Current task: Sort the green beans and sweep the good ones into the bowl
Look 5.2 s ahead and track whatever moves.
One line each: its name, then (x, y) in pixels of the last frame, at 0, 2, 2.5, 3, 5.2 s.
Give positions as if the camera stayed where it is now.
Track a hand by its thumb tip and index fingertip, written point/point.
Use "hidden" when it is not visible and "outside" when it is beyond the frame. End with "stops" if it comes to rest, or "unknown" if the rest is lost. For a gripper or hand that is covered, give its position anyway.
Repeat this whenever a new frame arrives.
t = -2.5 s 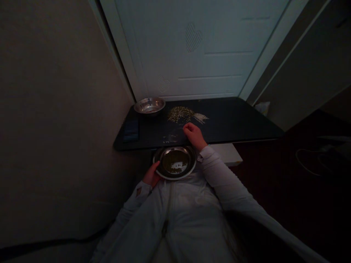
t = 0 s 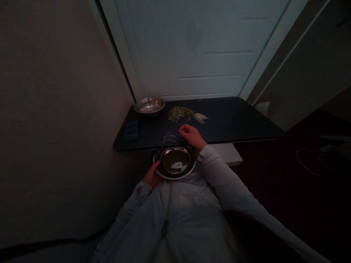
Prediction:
steel bowl with green beans: (175, 162) hidden hidden (175, 152) hidden
clear plastic scraper: (172, 135) (110, 107) (121, 99) (192, 96) (185, 126)
right hand: (180, 133)/(179, 133) (121, 106)/(124, 106) (128, 97)/(131, 97) (197, 94)/(198, 96) (192, 120)/(193, 122)

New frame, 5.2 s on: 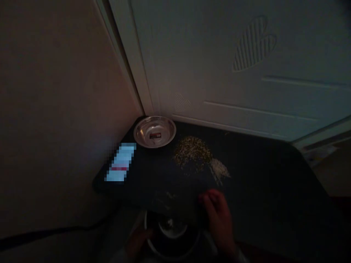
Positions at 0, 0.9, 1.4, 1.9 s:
clear plastic scraper: (191, 204) (155, 212) (171, 194) (176, 188)
right hand: (205, 201)/(206, 197) (162, 224)/(160, 219) (182, 197)/(182, 194) (188, 192)/(189, 189)

